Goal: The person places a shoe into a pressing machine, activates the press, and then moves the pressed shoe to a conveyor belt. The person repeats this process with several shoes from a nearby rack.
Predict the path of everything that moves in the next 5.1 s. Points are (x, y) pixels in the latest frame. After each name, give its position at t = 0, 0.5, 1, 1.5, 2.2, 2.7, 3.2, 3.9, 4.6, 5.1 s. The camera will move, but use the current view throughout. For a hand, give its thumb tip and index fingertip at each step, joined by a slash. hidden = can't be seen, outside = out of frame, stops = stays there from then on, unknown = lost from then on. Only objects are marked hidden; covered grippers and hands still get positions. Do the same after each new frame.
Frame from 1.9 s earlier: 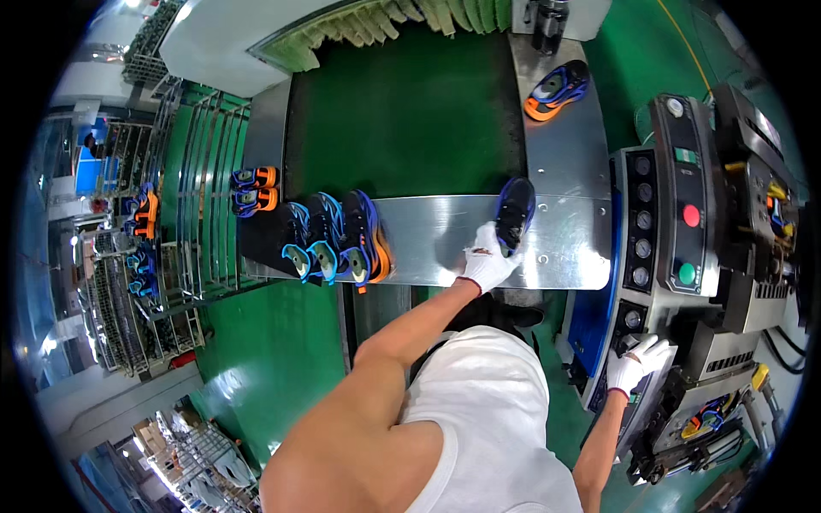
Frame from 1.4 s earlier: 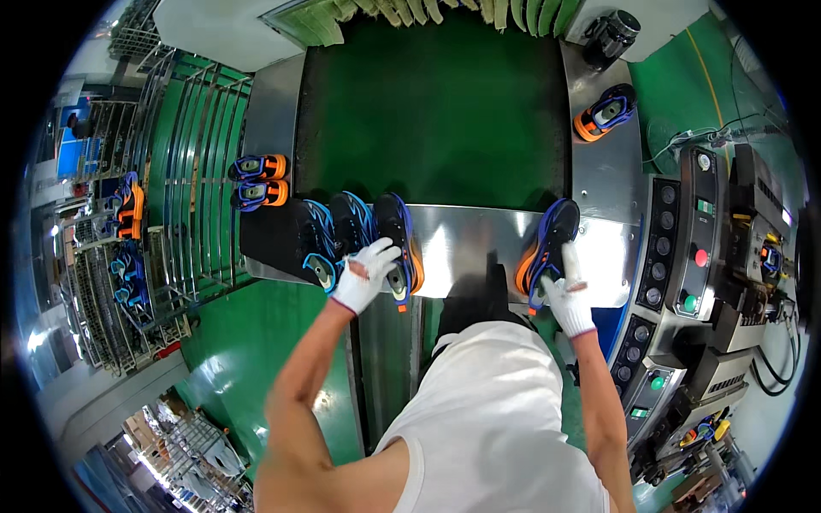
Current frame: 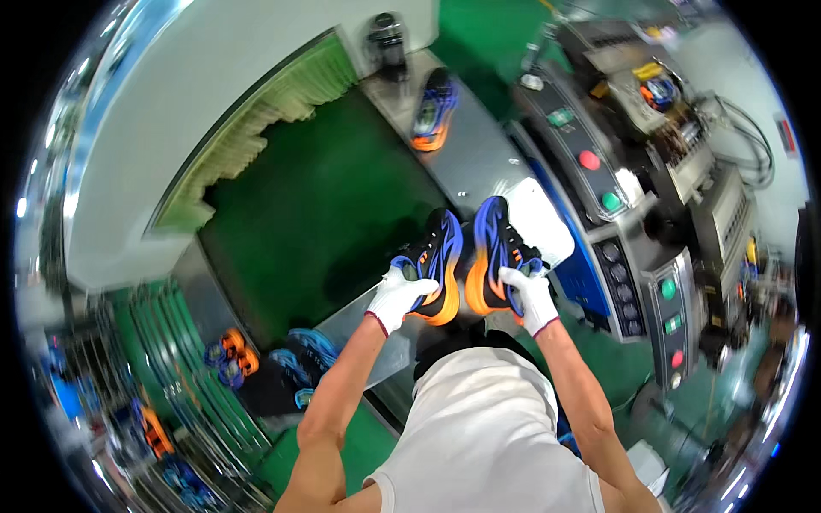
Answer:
black, blue and orange sneaker: (498, 256) (600, 407) outside hidden hidden hidden hidden hidden hidden hidden
black, blue and orange sneaker: (434, 265) (621, 372) (623, 512) (631, 507) hidden hidden hidden hidden hidden hidden
black, blue and orange sneaker: hidden hidden hidden hidden (277, 115) (269, 139) (357, 193) (681, 239) (708, 231) (653, 94)
black, blue and orange sneaker: (658, 92) (658, 92) (658, 92) (658, 92) (658, 92) (658, 92) (658, 92) (658, 92) (651, 70) (480, 191)
left hand: (435, 287)/(415, 270) (582, 380)/(595, 353) (607, 494)/(623, 488) (606, 474)/(622, 463) (309, 190)/(311, 176) (274, 123)/(269, 123) (356, 220)/(337, 204) (668, 107)/(669, 75) (657, 66)/(643, 37) (475, 211)/(455, 187)
right hand: (502, 275)/(509, 265) (590, 421)/(584, 418) outside (623, 497)/(627, 501) (567, 340)/(579, 330) (601, 417)/(614, 419) (491, 284)/(505, 259) (659, 281)/(650, 243) (688, 278)/(686, 261) (649, 84)/(650, 85)

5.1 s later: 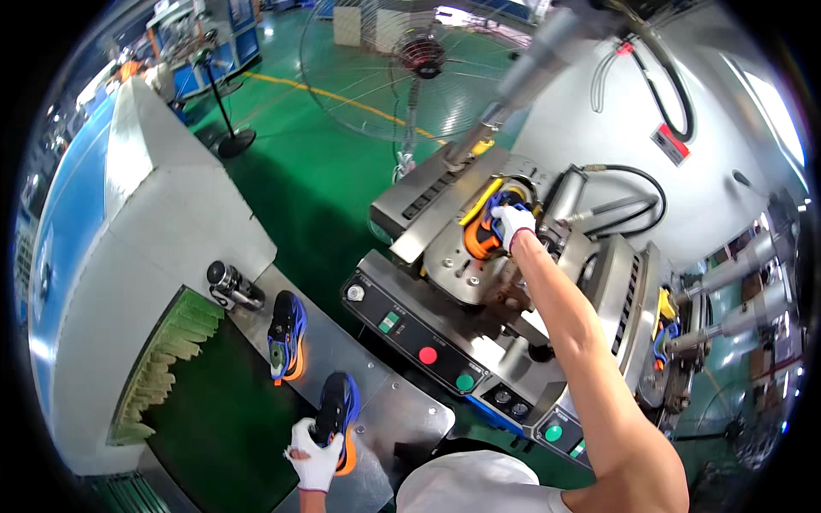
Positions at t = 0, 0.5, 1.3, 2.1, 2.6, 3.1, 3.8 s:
black, blue and orange sneaker: (494, 224) (511, 222) (489, 222) stops
black, blue and orange sneaker: (337, 418) (329, 446) (332, 463) (332, 458) (291, 495) outside outside
black, blue and orange sneaker: hidden hidden hidden (142, 394) (142, 394) (142, 394) (177, 422)
left hand: (335, 440)/(311, 427) (346, 471)/(322, 467) (343, 456)/(336, 451) (350, 466)/(339, 462) (309, 512)/(304, 510) (188, 450)/(184, 443) (164, 410)/(166, 412)
right hand: (488, 213)/(491, 211) (489, 198)/(494, 197) (387, 479)/(401, 427) outside/(356, 477) (376, 479)/(383, 447) (500, 501)/(516, 482) (445, 507)/(460, 489)

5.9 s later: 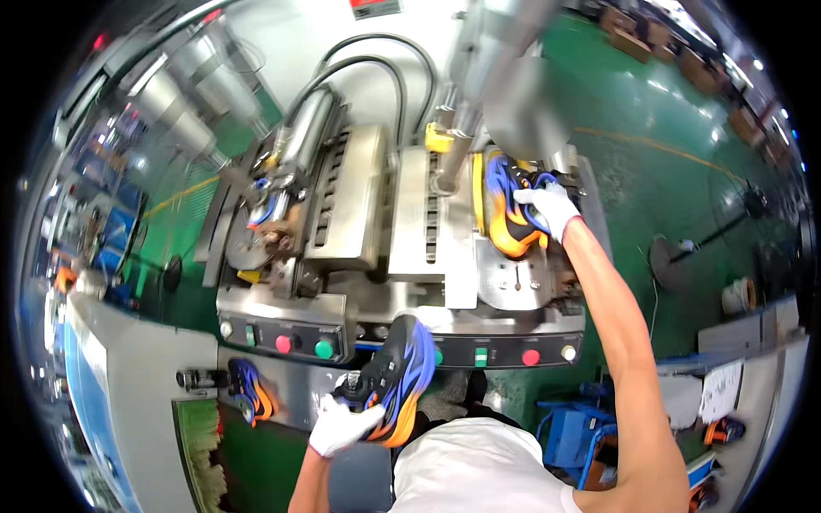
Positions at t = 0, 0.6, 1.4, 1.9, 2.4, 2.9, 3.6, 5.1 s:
black, blue and orange sneaker: (267, 205) (267, 205) (267, 205) (267, 205) (267, 205) (267, 205) (267, 205) (247, 376)
black, blue and orange sneaker: (391, 381) (348, 391) (365, 393) (388, 382) (360, 391) (340, 402) stops
black, blue and orange sneaker: hidden hidden hidden hidden (234, 448) (314, 473) (378, 378) (257, 233)
left hand: (383, 404)/(376, 386) (366, 409)/(346, 409) (262, 434)/(255, 430) (210, 433)/(208, 436) (226, 434)/(221, 438) (321, 486)/(304, 473) (253, 304)/(237, 283) (256, 393)/(234, 386)
right hand: (524, 196)/(528, 193) (509, 196)/(523, 185) (369, 409)/(375, 398) (397, 396)/(404, 387) (370, 406)/(374, 397) (337, 463)/(330, 422) (413, 413)/(397, 375) (279, 218)/(283, 211)

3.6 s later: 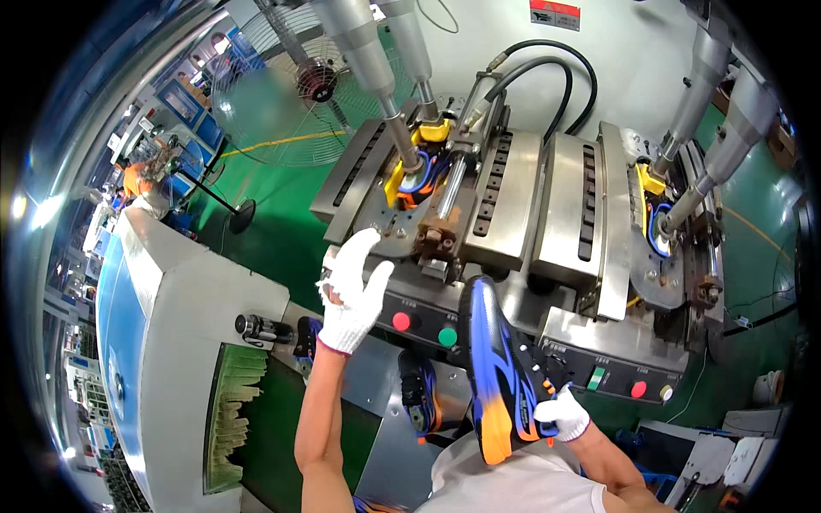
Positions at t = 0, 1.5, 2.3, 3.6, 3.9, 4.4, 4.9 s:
black, blue and orange sneaker: (423, 177) (334, 344) (374, 446) (380, 441) (380, 441) (378, 432) (462, 434)
black, blue and orange sneaker: (419, 392) (419, 392) (419, 392) (411, 396) (416, 393) (419, 384) (499, 461)
black, blue and orange sneaker: (503, 372) (393, 195) (441, 191) (414, 161) stops
left hand: (388, 268)/(375, 241) (338, 365)/(311, 352) (394, 459)/(370, 463) (380, 457)/(375, 444) (371, 450)/(371, 441) (401, 447)/(373, 441) (453, 466)/(443, 440)
right hand: (530, 412)/(517, 372) (418, 188)/(421, 183) (437, 162)/(448, 154) (425, 386)/(413, 386) (423, 383)/(415, 382) (414, 407)/(436, 398) (491, 485)/(503, 468)

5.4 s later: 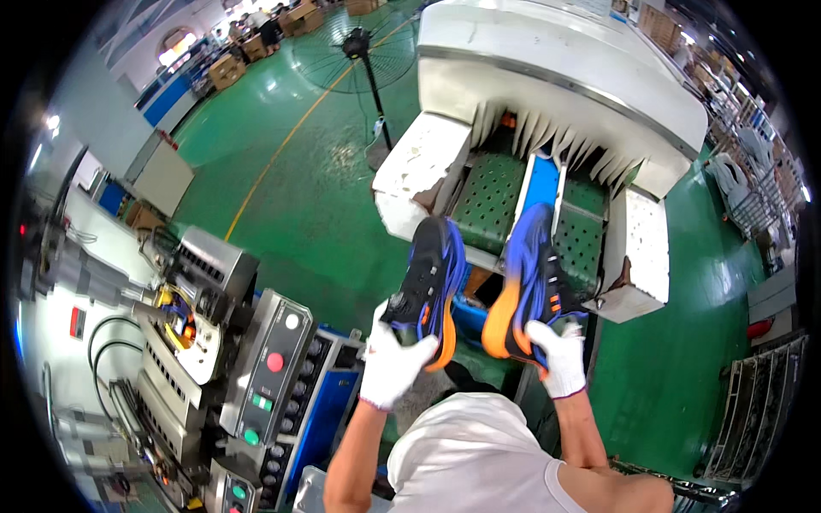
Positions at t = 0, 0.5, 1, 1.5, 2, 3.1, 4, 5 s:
black, blue and orange sneaker: (430, 289) (496, 147) (460, 144) stops
black, blue and orange sneaker: (180, 321) (180, 321) (180, 321) (180, 321) (180, 321) (180, 321) (190, 324) outside
black, blue and orange sneaker: (529, 285) (584, 201) (588, 179) (588, 179) (588, 179) (588, 179) (588, 179) hidden
black, blue and orange sneaker: hidden hidden hidden hidden hidden outside (271, 368) (191, 330)
left hand: (433, 337)/(403, 306) (514, 167)/(480, 140) outside outside outside outside (191, 314)/(183, 331) outside
right hand: (532, 325)/(543, 299) (583, 195)/(608, 194) (350, 386)/(338, 364) (358, 433)/(345, 418) (351, 407)/(342, 388) outside (314, 382)/(311, 353) (193, 323)/(198, 312)

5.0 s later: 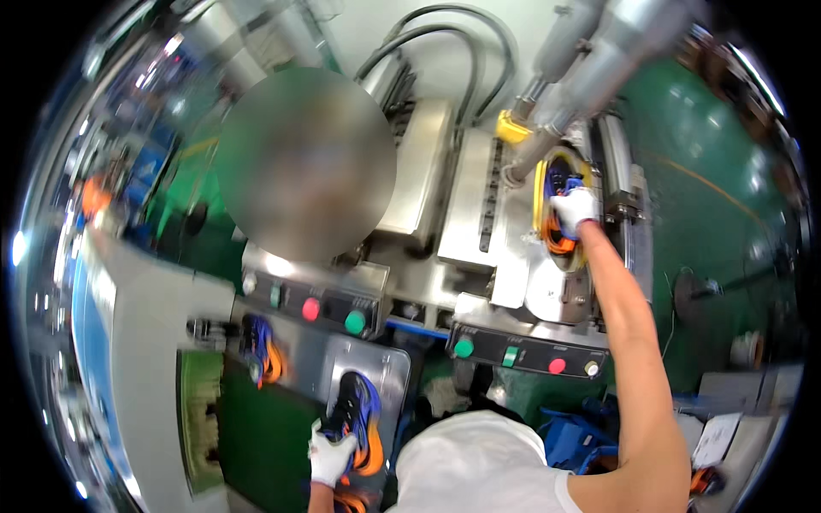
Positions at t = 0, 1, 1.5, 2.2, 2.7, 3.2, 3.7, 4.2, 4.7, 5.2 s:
black, blue and orange sneaker: (355, 421) (376, 391) (367, 385) (344, 393) stops
black, blue and orange sneaker: (338, 154) (338, 154) (338, 154) (338, 154) (338, 154) (354, 161) (269, 228) (303, 430) (325, 411) (324, 416)
black, blue and orange sneaker: (562, 208) (622, 205) (622, 205) (622, 205) (622, 205) (622, 205) (622, 205) (622, 205) hidden hidden
black, blue and orange sneaker: hidden (205, 380) (219, 381) (281, 433) (330, 401) (470, 340) (390, 250) (387, 148) (405, 137) (330, 179)
left hand: (358, 436)/(332, 417) (241, 394)/(231, 388) (214, 367)/(209, 367) (294, 443)/(281, 433) (275, 358)/(251, 321) (361, 166)/(337, 145) (263, 252)/(239, 230) (312, 439)/(294, 437) (347, 432)/(324, 437) (345, 435)/(330, 433)
right hand: (558, 195)/(568, 194) (395, 418)/(407, 381) (381, 407)/(385, 390) (333, 445)/(325, 407) (360, 416)/(357, 375) (491, 406)/(494, 338) (405, 270)/(409, 251) (377, 145)/(388, 140) (371, 132)/(382, 127) (385, 322)/(371, 284)

